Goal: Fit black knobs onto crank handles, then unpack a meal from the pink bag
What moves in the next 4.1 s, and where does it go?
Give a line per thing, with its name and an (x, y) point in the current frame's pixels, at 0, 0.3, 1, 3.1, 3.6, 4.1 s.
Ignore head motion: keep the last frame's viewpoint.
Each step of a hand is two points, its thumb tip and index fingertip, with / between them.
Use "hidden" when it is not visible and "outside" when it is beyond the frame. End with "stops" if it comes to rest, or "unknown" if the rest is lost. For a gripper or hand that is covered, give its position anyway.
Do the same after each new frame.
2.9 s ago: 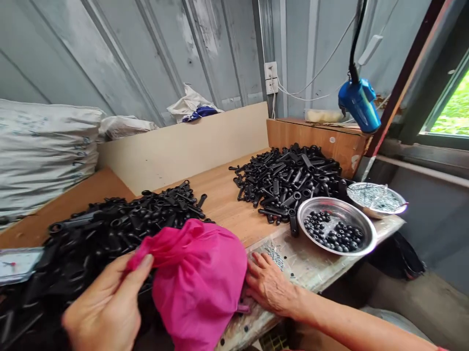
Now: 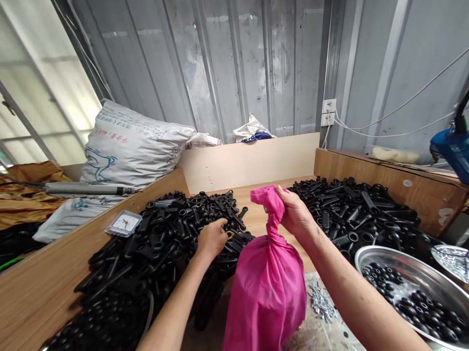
pink cloth bag: (265, 283) (268, 290) (267, 282) (275, 293) (283, 316) (280, 289)
clear tub of brown food: hidden hidden hidden (280, 271) (280, 271) (259, 268)
left hand: (219, 233)/(227, 223) (240, 234)/(243, 228) (243, 222)/(233, 207) unknown
right hand: (279, 185)/(275, 196) (270, 190)/(272, 204) (333, 216)/(318, 222) (328, 277)/(307, 260) (319, 308)/(285, 269) (310, 272)/(271, 236)

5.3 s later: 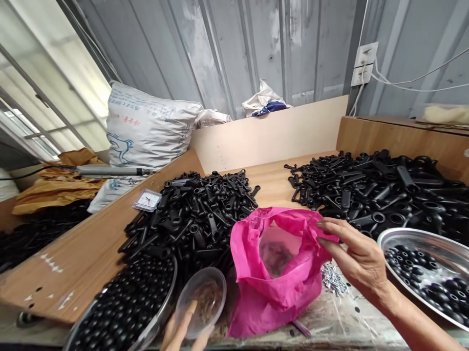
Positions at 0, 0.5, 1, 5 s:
pink cloth bag: (275, 278) (273, 281) (280, 274) (273, 256)
right hand: (322, 238)/(317, 232) (315, 285)/(310, 290) (315, 269)/(324, 281) (303, 276)/(304, 280)

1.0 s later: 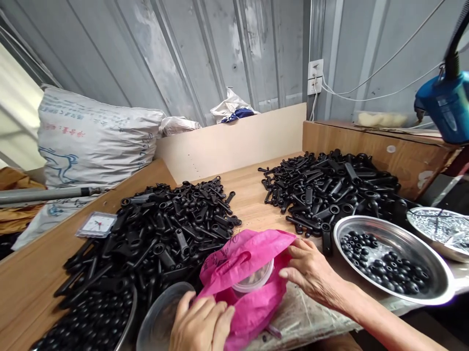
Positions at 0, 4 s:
pink cloth bag: (248, 283) (238, 267)
right hand: (279, 272)/(290, 281) (267, 281)/(268, 285)

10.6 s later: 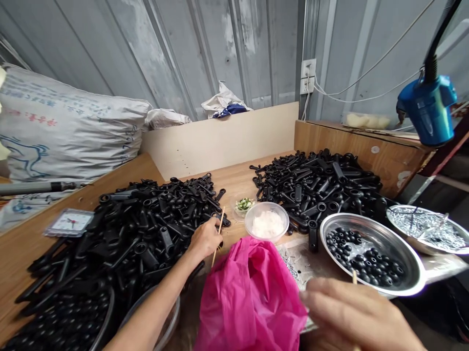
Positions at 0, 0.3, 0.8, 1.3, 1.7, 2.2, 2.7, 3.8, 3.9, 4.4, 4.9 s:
pink cloth bag: (251, 300) (251, 300) (251, 300) (258, 314) (237, 297) (235, 300) (236, 309) (241, 300) (238, 301) (243, 302) (243, 312)
wooden chopstick: (218, 237) (232, 230) (262, 209) (304, 287) (302, 309) (305, 312) (315, 331) (330, 305) (329, 304) (335, 317) (327, 320)
wooden chopstick: (355, 279) (316, 285) (298, 231) (327, 298) (310, 313) (311, 313) (323, 334) (338, 308) (336, 307) (345, 320) (336, 327)
small knotted white plastic bag: hidden hidden hidden hidden hidden hidden hidden (233, 273) (234, 257) (227, 240) (223, 228)
left hand: (220, 238)/(222, 228) (233, 227)/(227, 209) (243, 217)/(247, 204) (246, 267)/(257, 273) (220, 295)/(226, 303) (221, 304)/(222, 309) (218, 310)/(224, 308) (218, 258)/(230, 253) (211, 244)/(218, 234) (217, 236)/(219, 229) (233, 305)/(237, 302)
right hand: (326, 305)/(302, 289) (297, 226)/(287, 216) (271, 185)/(276, 194) (302, 316)/(292, 304) (279, 325)/(270, 329) (281, 329)/(269, 334) outside (296, 325)/(287, 331) (295, 326)/(287, 334) (268, 350)/outside outside

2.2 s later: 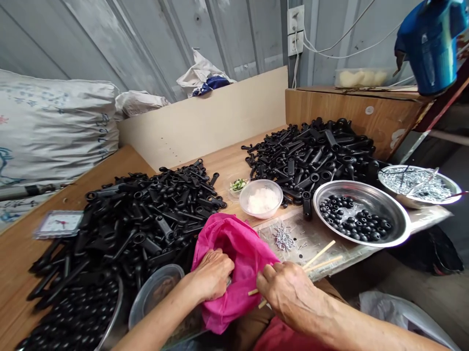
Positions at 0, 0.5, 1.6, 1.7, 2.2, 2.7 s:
pink cloth bag: (233, 271) (235, 278) (237, 271) (234, 272) (239, 273) (242, 280)
wooden chopstick: (299, 272) (308, 286) (320, 264) (319, 263) (325, 273) (319, 275)
wooden chopstick: (304, 272) (315, 288) (327, 265) (326, 264) (334, 274) (326, 280)
small knotted white plastic bag: hidden hidden (230, 248) (228, 235) (222, 220) (218, 210)
left hand: (223, 276)/(225, 280) (220, 281)/(226, 278) (208, 237)/(221, 231) (198, 225)/(205, 215) (207, 218)/(209, 211) (234, 275)/(238, 272)
right hand: (278, 289)/(267, 294) (270, 318)/(272, 325) (290, 284)/(281, 290) (289, 285)/(282, 292) (266, 307)/(278, 319) (268, 319)/(278, 332)

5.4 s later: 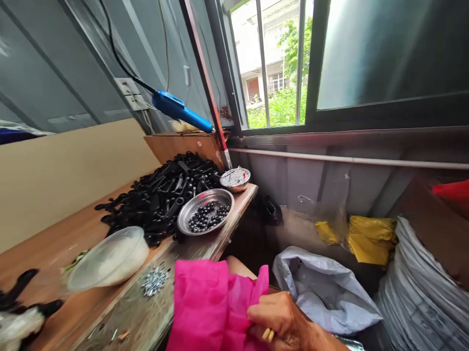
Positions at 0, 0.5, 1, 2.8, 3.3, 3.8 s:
pink cloth bag: (214, 307) (241, 283) (229, 332) hidden hidden outside
wooden chopstick: (266, 333) (287, 298) (304, 299) hidden hidden hidden
wooden chopstick: (271, 335) (292, 301) (307, 303) hidden hidden hidden
right hand: (254, 332)/(263, 337) (281, 295)/(285, 303) (261, 337)/(255, 310) unknown

